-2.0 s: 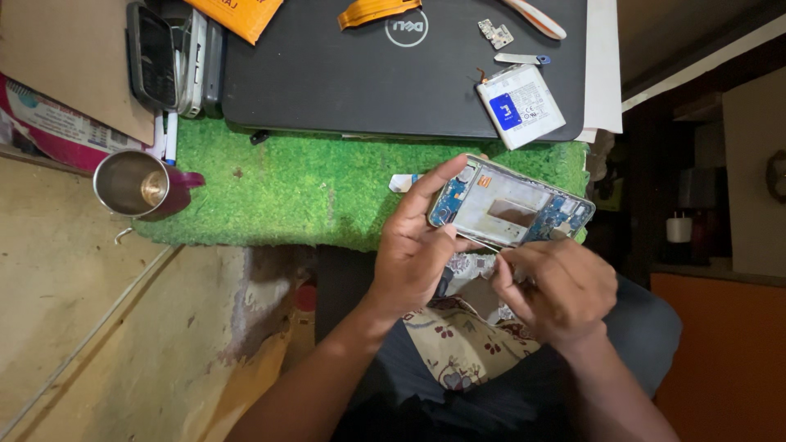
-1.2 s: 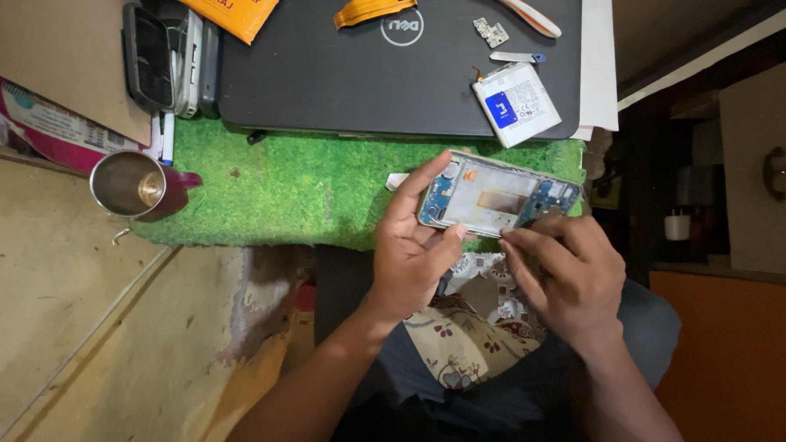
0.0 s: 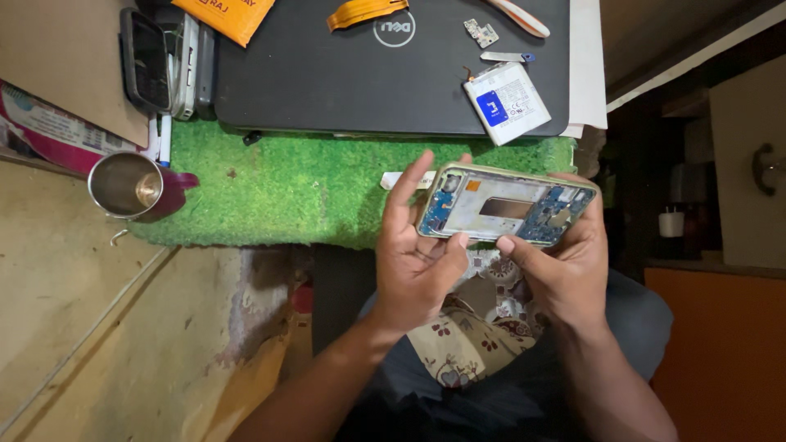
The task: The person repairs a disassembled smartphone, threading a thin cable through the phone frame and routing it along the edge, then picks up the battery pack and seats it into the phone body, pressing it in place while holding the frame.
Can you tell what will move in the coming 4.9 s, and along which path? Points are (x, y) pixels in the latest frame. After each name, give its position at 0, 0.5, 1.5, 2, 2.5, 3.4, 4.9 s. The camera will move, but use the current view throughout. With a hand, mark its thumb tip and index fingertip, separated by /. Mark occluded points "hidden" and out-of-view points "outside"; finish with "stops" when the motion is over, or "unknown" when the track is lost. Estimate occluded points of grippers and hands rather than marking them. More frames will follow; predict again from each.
disassembled smartphone frame: (507, 206) (496, 206) (460, 188) (474, 201) (481, 203) (471, 204) (484, 185)
thin white cable: (476, 239) (459, 236) (436, 229) (444, 237) (450, 239) (442, 243) (460, 255)
left hand: (461, 240)/(423, 154) (487, 250)/(492, 227) (458, 225)/(465, 211) (466, 233)/(476, 229) (473, 235)/(482, 221) (480, 242)/(481, 218) (373, 212)/(455, 186)
right hand: (503, 241)/(549, 174) (493, 244)/(521, 195) (503, 241)/(560, 200) (501, 240)/(546, 207) (501, 242)/(528, 186) (501, 244)/(522, 195) (543, 210)/(559, 163)

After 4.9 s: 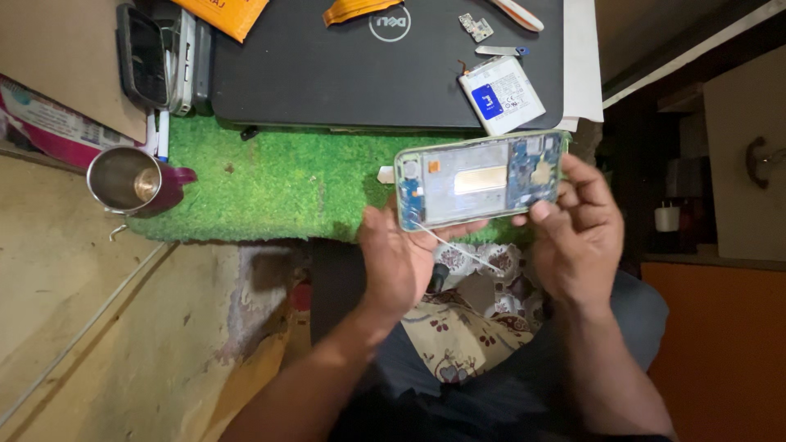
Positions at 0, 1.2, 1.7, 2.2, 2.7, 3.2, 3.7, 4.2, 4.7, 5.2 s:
disassembled smartphone frame: (480, 179) (438, 193) (453, 226) (454, 237) (457, 239) (464, 247) (452, 242) (458, 247) (469, 248) (469, 249)
thin white cable: (457, 248) (491, 213) (496, 238) (499, 247) (500, 249) (504, 258) (507, 258) (508, 266) stops
left hand: (371, 206)/(451, 180) (459, 213)/(440, 169) (466, 213)/(460, 192) (468, 220)/(462, 200) (469, 220)/(462, 201) (478, 232)/(475, 208) (467, 219)/(460, 205) (476, 221)/(447, 183) (490, 232)/(506, 218) (491, 234)/(501, 227)
right hand: (539, 203)/(555, 157) (512, 229)/(516, 217) (508, 224)/(513, 200) (499, 232)/(508, 220) (502, 230)/(511, 214) (516, 223)/(519, 211) (522, 224)/(532, 212) (518, 227)/(523, 217) (515, 239)/(532, 226) (518, 239)/(538, 229)

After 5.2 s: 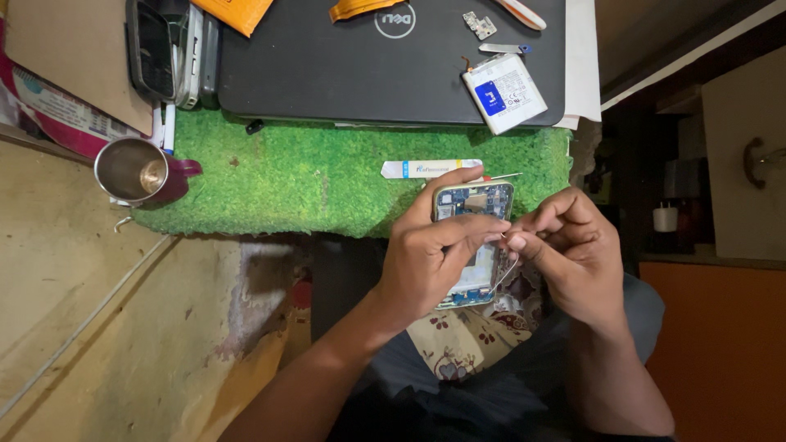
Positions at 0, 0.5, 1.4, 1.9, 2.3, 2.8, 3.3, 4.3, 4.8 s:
disassembled smartphone frame: (470, 244) (473, 245) (471, 246) (468, 241) (463, 241) (456, 238) stops
thin white cable: (510, 266) (506, 267) (497, 262) (503, 258) (508, 259) hidden hidden hidden (490, 244)
left hand: (492, 230)/(502, 223) (499, 242)/(504, 226) (495, 238)/(491, 221) (478, 225)/(492, 195) (482, 220)/(469, 165) (481, 225)/(458, 193) (483, 230)/(457, 198) (484, 234)/(459, 210) (474, 218)/(451, 191)
right hand: (518, 236)/(539, 226) (518, 239)/(543, 232) (510, 244)/(535, 218) (514, 236)/(551, 208) (514, 233)/(547, 207) (504, 237)/(540, 218) (504, 240)/(541, 222) (499, 242)/(534, 231) (498, 235)/(528, 202)

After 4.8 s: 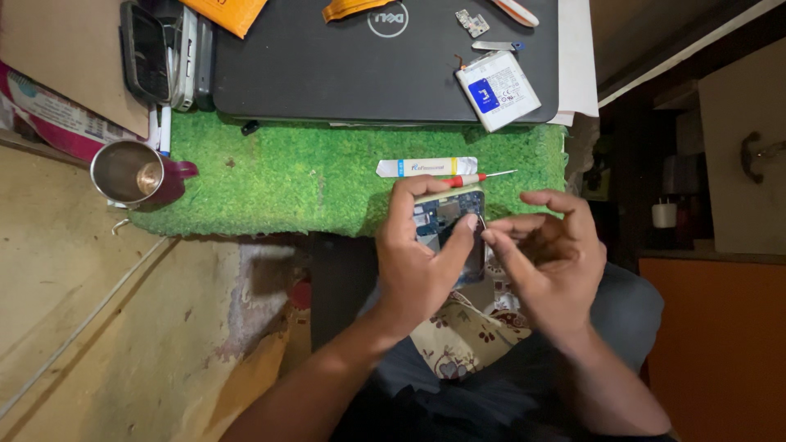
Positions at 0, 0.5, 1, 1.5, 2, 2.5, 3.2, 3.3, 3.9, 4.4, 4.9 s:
disassembled smartphone frame: (448, 236) (456, 249) (455, 253) (435, 238) (422, 228) (441, 198) (439, 201) (440, 200) (475, 219) stops
thin white cable: (488, 242) (490, 259) (490, 265) (473, 245) (462, 235) (479, 211) (479, 210) (480, 210) (507, 237) stops
left hand: (471, 216)/(447, 189) (472, 222)/(452, 181) (467, 218)/(446, 178) (440, 198)/(415, 163) (422, 188)/(394, 157) (477, 221)/(444, 168) (481, 225)/(442, 169) (481, 224)/(442, 168) (490, 230)/(462, 175) (490, 234)/(467, 193) (489, 232)/(468, 191)
right hand: (496, 232)/(525, 199) (500, 229)/(497, 213) (493, 238)/(488, 218) (478, 259)/(473, 242) (477, 268)/(467, 257) (485, 252)/(488, 243) (498, 245)/(484, 235) (497, 243)/(486, 237) (517, 213)/(505, 204) (510, 220)/(509, 213) (517, 224)/(507, 210)

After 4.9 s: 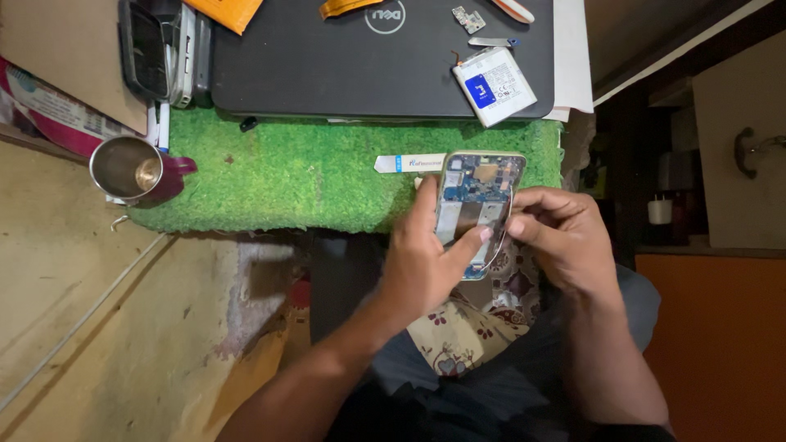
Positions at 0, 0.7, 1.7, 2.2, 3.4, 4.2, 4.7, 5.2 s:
disassembled smartphone frame: (475, 216) (479, 218) (439, 221) (434, 224) (435, 225) (446, 232) (446, 234) (440, 228)
thin white cable: (505, 233) (502, 234) (472, 217) (469, 216) (473, 235) (482, 244) (481, 247) (475, 236)
left hand: (486, 228)/(465, 187) (493, 230)/(469, 193) (461, 195)/(461, 180) (458, 201)/(441, 183) (462, 201)/(435, 178) (476, 214)/(451, 191) (479, 216)/(456, 194) (469, 207)/(446, 180)
right hand: (514, 220)/(504, 206) (506, 220)/(507, 208) (473, 217)/(481, 212) (472, 225)/(474, 215) (482, 256)/(476, 239) (484, 235)/(477, 221) (484, 233)/(477, 220) (479, 252)/(475, 235)

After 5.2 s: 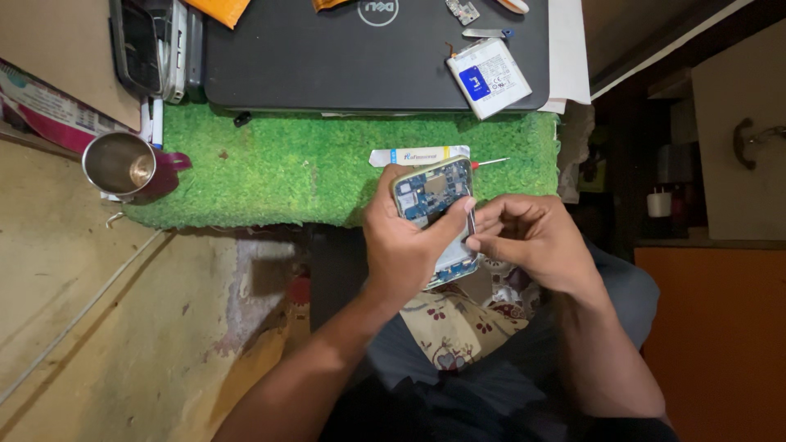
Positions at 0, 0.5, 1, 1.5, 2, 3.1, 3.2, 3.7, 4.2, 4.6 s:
disassembled smartphone frame: (437, 222) (441, 226) (452, 218) (448, 222) (448, 220) (412, 200) (410, 199) (429, 208) (438, 203) (433, 201)
thin white cable: (473, 231) (480, 236) (489, 230) (485, 232) (486, 233) (450, 204) (450, 203) (470, 217) stops
left hand: (466, 201)/(442, 174) (474, 208)/(453, 180) (483, 214)/(457, 176) (476, 215)/(454, 173) (479, 214)/(456, 174) (442, 186)/(408, 166) (438, 183)/(407, 164) (460, 198)/(435, 164) (473, 204)/(434, 156) (470, 205)/(441, 157)
right hand: (477, 246)/(472, 230) (480, 238)/(476, 222) (486, 227)/(482, 220) (485, 238)/(479, 221) (491, 235)/(480, 214) (465, 227)/(454, 205) (462, 227)/(455, 207) (475, 227)/(472, 205) (479, 224)/(473, 210) (477, 233)/(467, 212)

